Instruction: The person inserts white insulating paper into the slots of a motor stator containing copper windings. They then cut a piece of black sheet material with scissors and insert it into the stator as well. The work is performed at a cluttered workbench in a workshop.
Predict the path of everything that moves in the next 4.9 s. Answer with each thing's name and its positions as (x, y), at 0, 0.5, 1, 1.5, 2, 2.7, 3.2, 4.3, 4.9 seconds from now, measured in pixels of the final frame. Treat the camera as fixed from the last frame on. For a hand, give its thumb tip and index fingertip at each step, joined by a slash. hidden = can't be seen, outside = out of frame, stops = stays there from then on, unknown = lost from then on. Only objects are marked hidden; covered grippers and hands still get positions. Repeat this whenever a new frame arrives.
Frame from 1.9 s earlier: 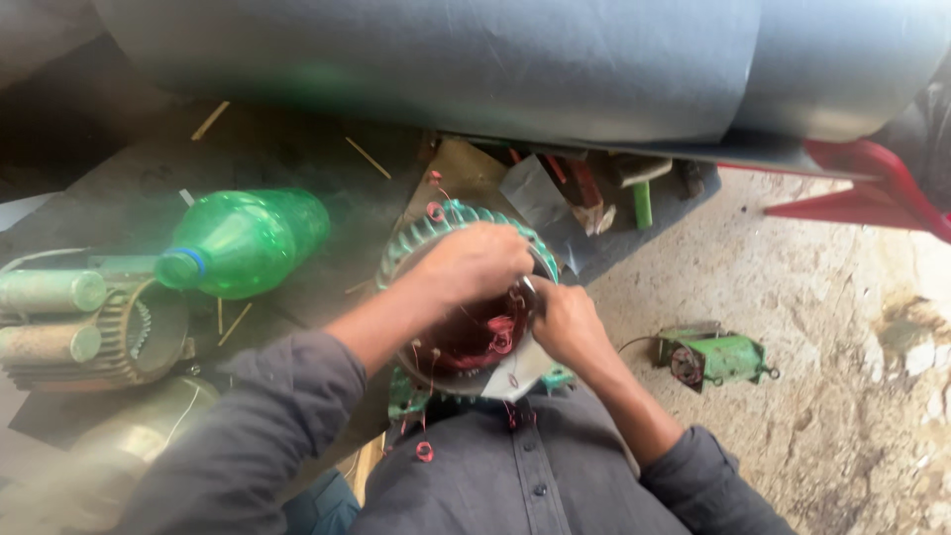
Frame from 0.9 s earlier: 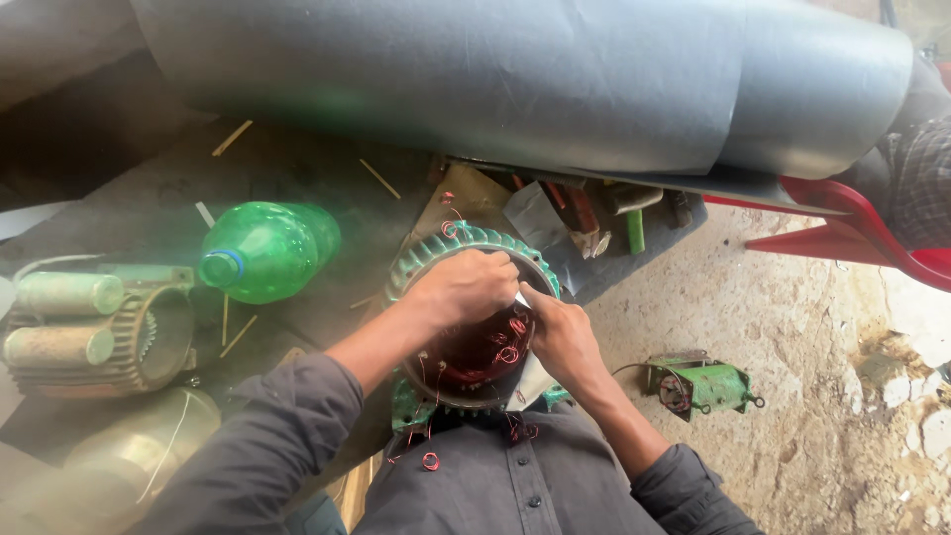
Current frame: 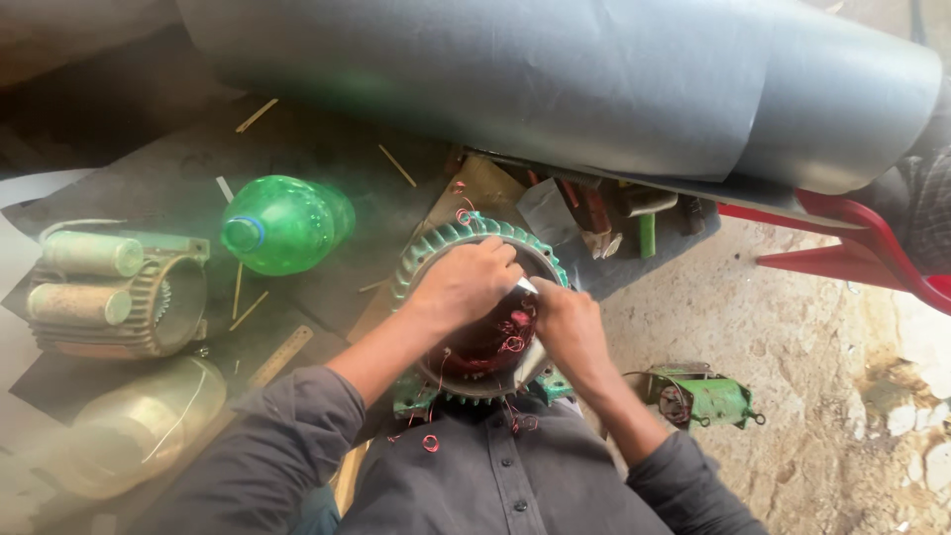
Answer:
white insulating paper strip: (526, 285) (508, 273) (490, 272) (466, 276) (455, 278) (436, 277) (417, 294) (429, 287) (417, 289)
left hand: (500, 279)/(502, 277) (490, 267)/(492, 264) (459, 275)/(459, 274) (444, 279)/(442, 280) (427, 289)/(425, 296) (422, 312)/(424, 304) (477, 345)/(447, 302) (486, 327)/(465, 311) (447, 305)/(447, 308)
right hand: (535, 300)/(530, 282) (521, 292)/(509, 263) (523, 281)/(504, 260) (504, 275)/(478, 255) (502, 267)/(480, 253) (513, 273)/(506, 249) (488, 284)/(458, 279) (493, 273)/(470, 269) (487, 274)/(455, 264)

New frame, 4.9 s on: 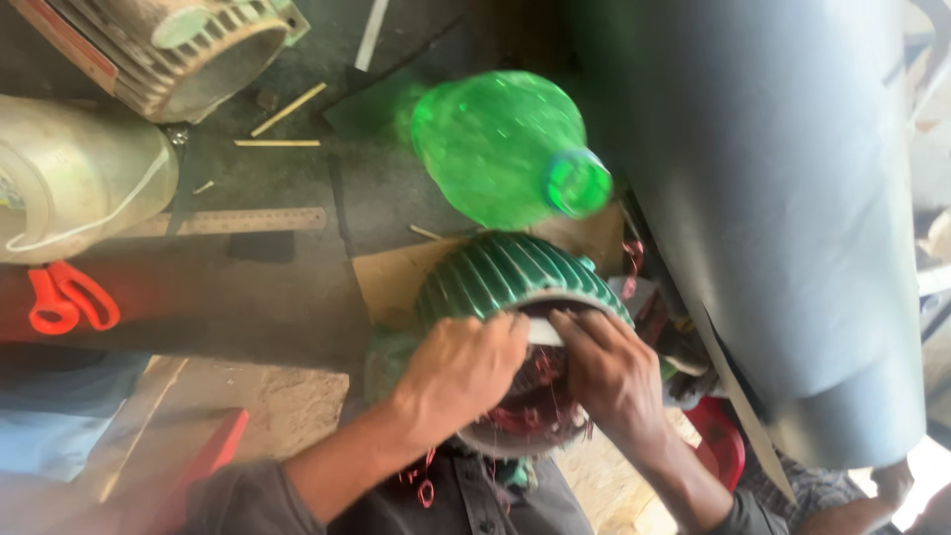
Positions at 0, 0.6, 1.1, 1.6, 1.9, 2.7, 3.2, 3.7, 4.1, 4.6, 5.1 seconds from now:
white insulating paper strip: (542, 331) (584, 348) (591, 352) (606, 367) (594, 360) (599, 365) (633, 400) stops
dark grey sheet piece: (625, 305) (625, 305) (625, 305) (625, 305) (625, 305) (625, 305) (625, 305) (702, 402) (708, 435) (666, 291) (713, 310)
left hand: (514, 339)/(507, 339) (504, 328)/(495, 334) (482, 323)/(475, 323) (496, 300)/(504, 289) (483, 306)/(490, 306) (478, 297)/(481, 284) (478, 376)/(490, 331) outside/(673, 460) (673, 486)/(656, 464) (632, 267)/(621, 245) (655, 359)/(646, 313)
right hand: (573, 343)/(556, 310) (579, 398)/(594, 349) (567, 395)/(573, 368) (582, 373)/(580, 353) (587, 372)/(580, 351) (566, 370)/(565, 361) (617, 338)/(647, 325) (719, 415)/(716, 407) (750, 462)/(747, 449) (730, 377)/(751, 310) (725, 313)/(732, 299)

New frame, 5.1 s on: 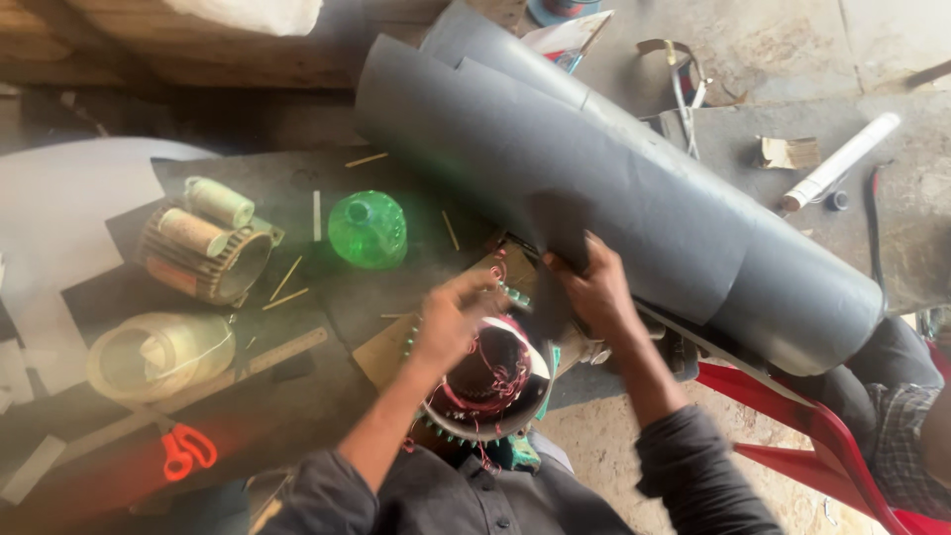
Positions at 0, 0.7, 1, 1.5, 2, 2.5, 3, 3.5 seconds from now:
dark grey sheet piece: (553, 265) (486, 324) (499, 329) (496, 336) (481, 332) (496, 332) (530, 360) (500, 358)
left hand: (505, 298)/(500, 281) (453, 328)/(457, 327) (463, 323)/(462, 329) (457, 331)/(453, 338) (447, 333)/(446, 343) (460, 331)/(462, 332) (515, 355)/(513, 359) (505, 350)/(516, 350)
right hand: (544, 259)/(551, 251) (508, 327)/(502, 317) (524, 338)/(519, 329) (530, 363)/(528, 359) (519, 348)/(507, 338) (527, 352)/(522, 336) (529, 377)/(524, 370) (508, 392)/(508, 387)

